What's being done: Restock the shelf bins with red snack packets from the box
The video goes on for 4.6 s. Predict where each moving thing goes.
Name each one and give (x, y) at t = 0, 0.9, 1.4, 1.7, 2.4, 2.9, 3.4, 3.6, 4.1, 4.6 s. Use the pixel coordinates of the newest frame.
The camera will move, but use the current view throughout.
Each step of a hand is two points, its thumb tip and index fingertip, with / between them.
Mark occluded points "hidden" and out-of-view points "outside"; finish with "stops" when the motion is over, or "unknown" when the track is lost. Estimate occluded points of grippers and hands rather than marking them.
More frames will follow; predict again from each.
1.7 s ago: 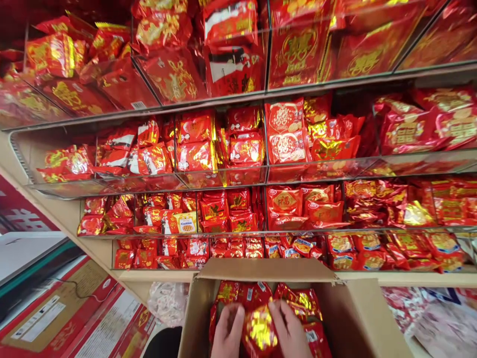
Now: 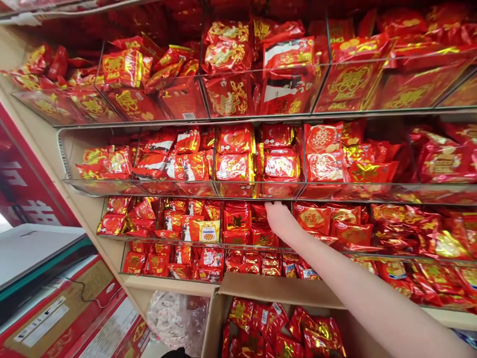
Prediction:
right hand: (275, 212)/(267, 208) (269, 219)/(267, 213) (300, 356)/outside unknown

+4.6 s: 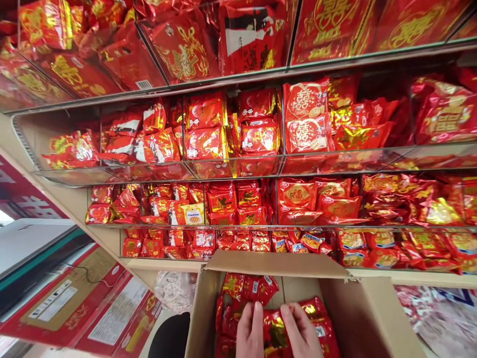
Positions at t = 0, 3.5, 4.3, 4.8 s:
red and gold snack packet: hidden (260, 333) (280, 331) (282, 328)
left hand: (258, 300)/(255, 301) (253, 300)/(260, 297) (271, 301)/(268, 297) (260, 295)/(261, 302)
right hand: (282, 305)/(283, 319) (272, 335)/(271, 307) (297, 305)/(290, 311) (301, 309)/(292, 312)

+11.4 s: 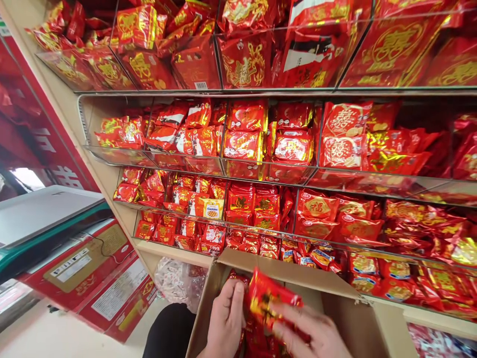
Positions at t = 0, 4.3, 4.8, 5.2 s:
red and gold snack packet: hidden (282, 347) (280, 348) (277, 335)
left hand: (242, 288)/(244, 301) outside (280, 354)/(279, 345) (279, 356)/(278, 341)

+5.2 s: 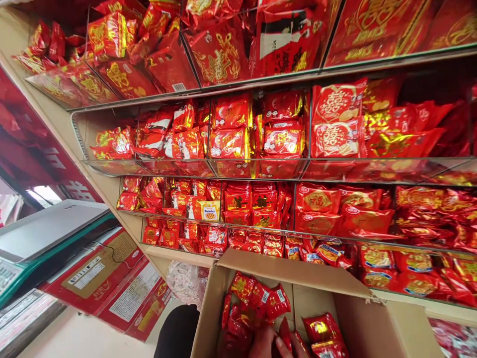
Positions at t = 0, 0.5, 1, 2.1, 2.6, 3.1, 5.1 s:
red and gold snack packet: (284, 338) (292, 349) (287, 321) (267, 318) (284, 353) hidden hidden
left hand: outside/(286, 344) (283, 307)/(281, 323) (267, 301)/(272, 310) (251, 299)/(250, 297) (288, 357)/(280, 313) (236, 312)/(237, 302) unknown

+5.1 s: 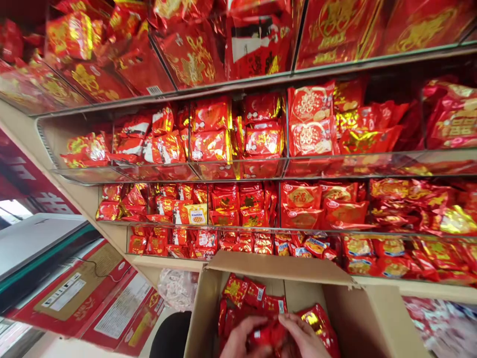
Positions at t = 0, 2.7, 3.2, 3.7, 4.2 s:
red and gold snack packet: hidden hidden hidden (270, 339) (279, 316)
right hand: (282, 312)/(277, 324) (268, 312)/(263, 317) unknown

